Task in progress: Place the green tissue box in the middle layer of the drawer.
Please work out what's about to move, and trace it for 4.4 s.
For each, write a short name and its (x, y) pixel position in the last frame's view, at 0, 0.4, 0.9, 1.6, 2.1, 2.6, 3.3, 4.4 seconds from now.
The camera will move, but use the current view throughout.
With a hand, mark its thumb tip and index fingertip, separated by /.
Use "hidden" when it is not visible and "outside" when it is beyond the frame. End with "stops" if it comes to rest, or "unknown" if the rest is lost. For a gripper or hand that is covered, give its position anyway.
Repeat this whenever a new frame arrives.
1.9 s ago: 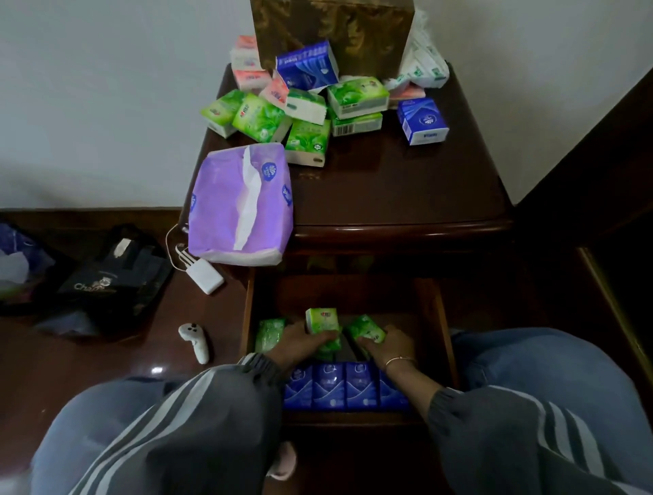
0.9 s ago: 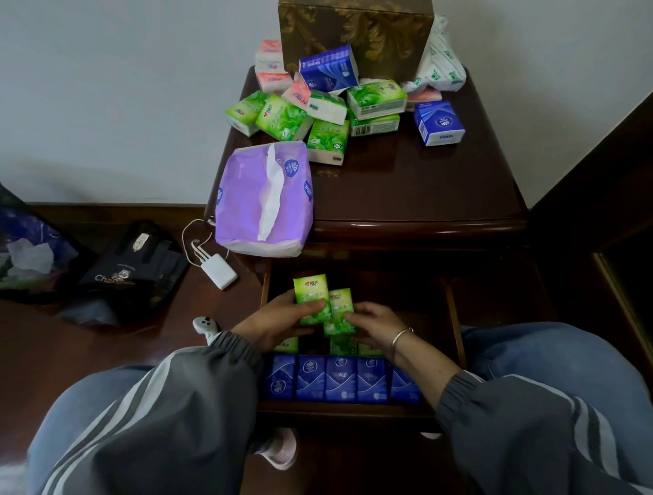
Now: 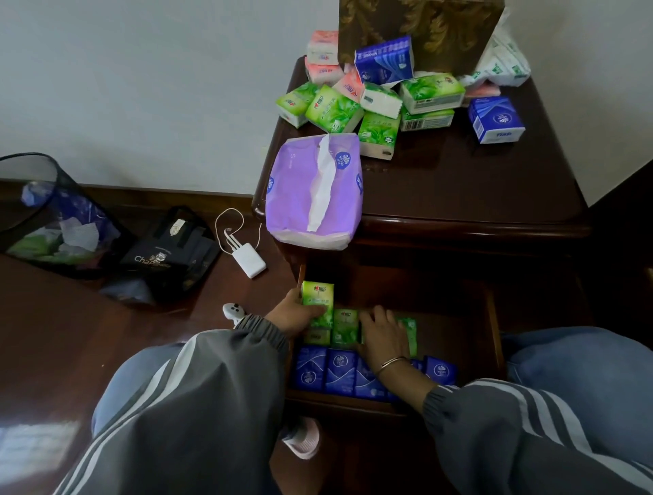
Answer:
small green tissue pack: (317, 302) (329, 307) (348, 318) (345, 326) stops
small green tissue pack: (334, 110) (334, 110) (334, 110) (334, 110) (338, 111) (330, 107) (314, 86) (284, 137)
small green tissue pack: (296, 104) (296, 104) (296, 104) (296, 104) (296, 104) (295, 100) (298, 121) (302, 174)
left hand: (324, 308)/(312, 298) (332, 315)/(325, 304) (303, 320)/(298, 315) (213, 221)/(206, 203) (331, 90)/(307, 103) (359, 103)/(333, 117) (330, 104)/(297, 90) (306, 137)/(308, 141)
right hand: (355, 339)/(359, 317) (347, 295)/(341, 303) (348, 310)/(364, 296) (426, 275)/(421, 266) (499, 190)/(517, 167) (504, 196)/(517, 172) (507, 194)/(520, 169) (376, 76)/(419, 115)

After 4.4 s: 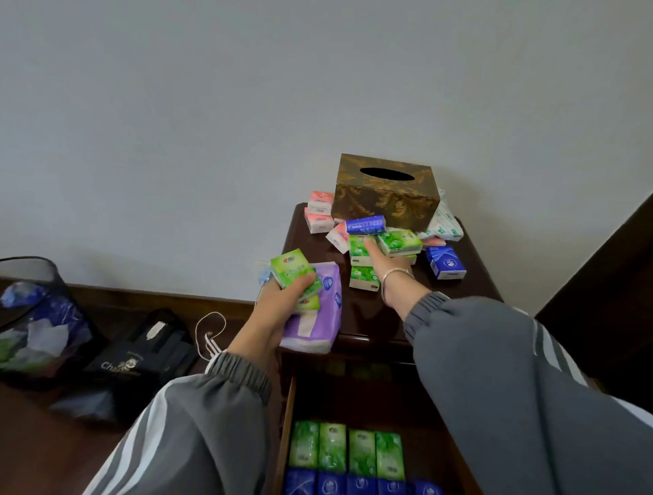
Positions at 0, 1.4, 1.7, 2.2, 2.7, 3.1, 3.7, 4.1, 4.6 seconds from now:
small green tissue pack: (293, 269) (327, 428) (355, 415) (374, 429) (368, 437) (357, 427) (368, 430) (370, 433) (400, 446)
small green tissue pack: (305, 299) (331, 472) (362, 440) (369, 449) (377, 459) (374, 454) stops
small green tissue pack: (364, 277) (413, 474) (394, 455) stops
small green tissue pack: (361, 250) (409, 433) (399, 420) (408, 423) (407, 425) (409, 423) (423, 449) (418, 456) hidden
left hand: (314, 275)/(313, 276) (350, 455)/(338, 439) (372, 430)/(352, 421) (381, 442)/(353, 425) (373, 444)/(352, 398) (365, 435)/(343, 413) (376, 434)/(356, 414) (378, 437)/(359, 416) (407, 451)/(393, 428)
right hand: (363, 235)/(393, 257) (406, 454)/(404, 448) (389, 436)/(394, 435) (401, 438)/(404, 432) (402, 437)/(404, 435) (404, 431)/(406, 430) (420, 458)/(427, 455) (428, 480)/(433, 478) (411, 431)/(409, 438)

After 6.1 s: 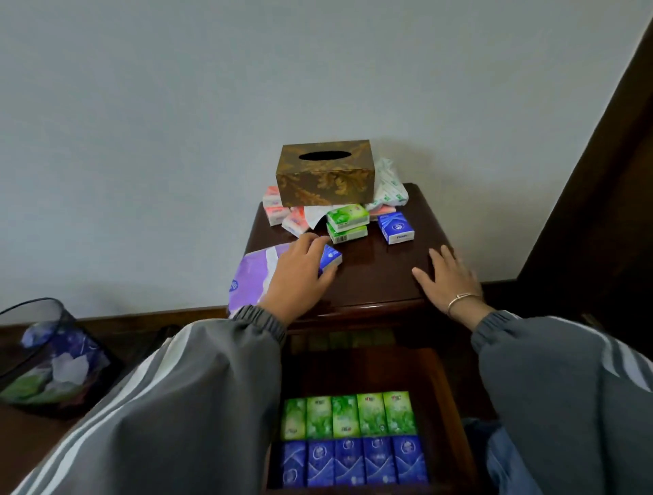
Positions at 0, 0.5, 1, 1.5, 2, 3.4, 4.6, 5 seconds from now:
small blue tissue pack: (330, 257) (330, 257) (330, 257) (330, 257) (330, 257) (330, 257) (330, 257) (347, 271)
small blue tissue pack: (396, 228) (396, 228) (396, 228) (396, 228) (396, 228) (396, 228) (394, 227) (412, 241)
pair of green tissue packs: (348, 223) (356, 223) (360, 231) (368, 220) (383, 376) (429, 412) stops
left hand: (335, 263)/(327, 237) (357, 231)/(342, 217) (359, 243)/(348, 215) (384, 238)/(361, 211) (401, 394)/(373, 369) (344, 460)/(333, 425) (350, 257)/(332, 237) (346, 276)/(350, 259)
right hand: (416, 268)/(434, 250) (429, 276)/(434, 257) (429, 277)/(434, 258) (425, 268)/(431, 258) (381, 382)/(385, 368) (433, 396)/(430, 390) (396, 253)/(404, 220) (411, 270)/(411, 262)

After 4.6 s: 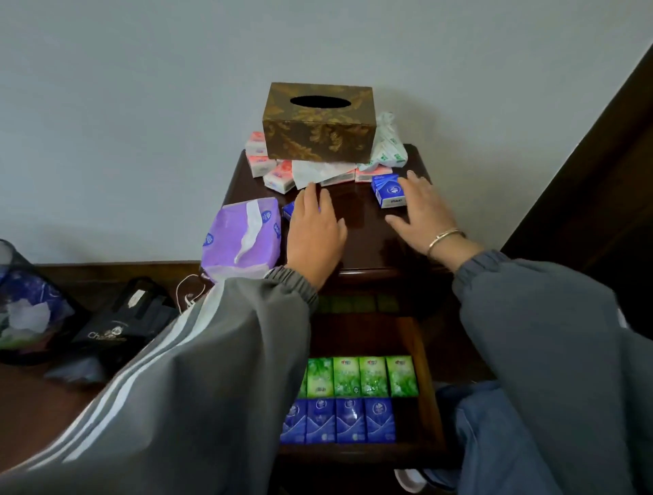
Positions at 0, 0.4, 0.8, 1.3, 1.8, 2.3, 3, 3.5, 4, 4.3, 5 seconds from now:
small blue tissue pack: (291, 210) (336, 233) (334, 242) (332, 240) (335, 240) (367, 298) (403, 382) (406, 417) (409, 421) (408, 421) (408, 412)
small blue tissue pack: (389, 190) (406, 206) (391, 194) (365, 191) (398, 219) (386, 298) (410, 365) hidden hidden hidden hidden
pair of green tissue packs: (402, 377) (402, 377) (402, 377) (402, 377) (402, 377) (402, 377) (402, 377) (402, 377) (398, 362) (398, 363) (401, 380)
left hand: (340, 217)/(322, 194) (334, 238)/(339, 219) (324, 250)/(341, 218) (338, 253)/(326, 218) (341, 253)/(325, 215) (385, 328)/(368, 280) (391, 424)/(359, 351) (320, 416)/(303, 389) (317, 413)/(304, 391) (317, 414)/(306, 390) (320, 423)/(314, 394)
right hand: (389, 217)/(401, 182) (402, 236)/(404, 228) (404, 182)/(417, 167) (362, 201)/(377, 167) (403, 236)/(406, 220) (389, 322)/(389, 271) (410, 379)/(399, 354) (406, 404)/(395, 394) (411, 397)/(401, 387) (406, 390)/(400, 385) (395, 365)/(384, 350)

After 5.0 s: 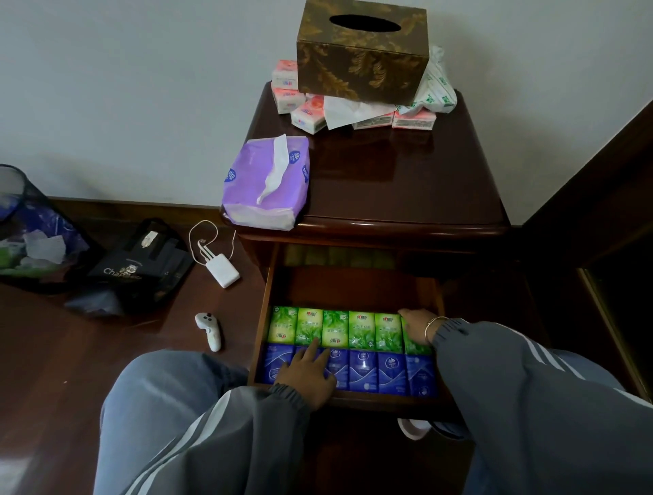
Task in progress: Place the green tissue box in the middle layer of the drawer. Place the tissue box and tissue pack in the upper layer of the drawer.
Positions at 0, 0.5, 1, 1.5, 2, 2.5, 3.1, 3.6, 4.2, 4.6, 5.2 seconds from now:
brown and gold tissue box: (362, 51) (362, 51) (362, 51) (366, 49) (407, 90) (452, 231) (397, 328) (320, 333) (315, 299) (303, 292) (301, 293)
large purple tissue pack: (266, 182) (266, 182) (266, 182) (266, 182) (266, 182) (286, 177) (228, 207) (174, 260) (176, 255) (189, 253) (199, 253)
left hand: (334, 371)/(328, 344) (330, 282)/(335, 261) (315, 117)/(322, 83) (352, 71)/(360, 27) (360, 128)/(387, 78) (301, 166)/(273, 133) (191, 236)/(194, 234) (155, 300)/(157, 288) (156, 288)/(159, 276) (164, 282)/(168, 268) (173, 280)/(178, 269)
right hand: (411, 325)/(400, 310) (428, 260)/(416, 246) (423, 176)/(441, 156) (423, 178)/(443, 154) (534, 108)/(478, 125) (547, 251)/(515, 244) (481, 336)/(463, 343) (345, 315)/(353, 336) (322, 282)/(334, 304) (306, 280)/(313, 296) (304, 285)/(310, 297)

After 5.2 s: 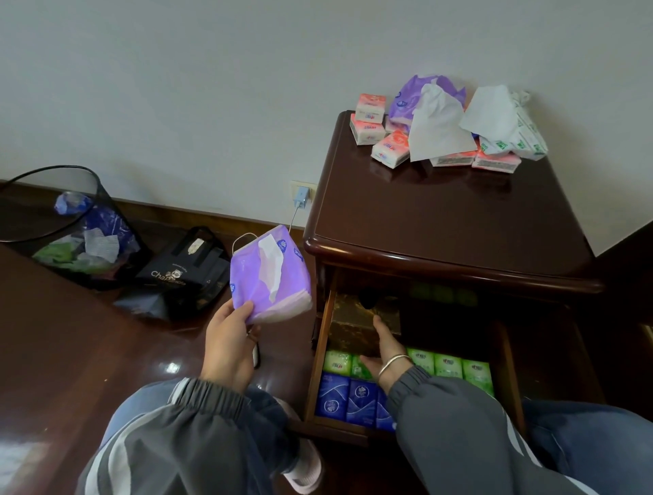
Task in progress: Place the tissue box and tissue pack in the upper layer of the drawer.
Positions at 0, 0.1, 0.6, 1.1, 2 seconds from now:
brown and gold tissue box: (363, 325) (363, 325) (404, 334) (410, 333) (384, 319)
large purple tissue pack: (270, 275) (271, 275) (282, 280) stops
left hand: (252, 303)/(256, 291) (253, 303)/(256, 292) (261, 305)/(265, 298) (267, 305)/(274, 299) (268, 304)/(273, 299)
right hand: (369, 317)/(370, 329) (369, 317)/(373, 329) (431, 320)/(433, 340) (403, 337)/(408, 351) (427, 313)/(422, 324)

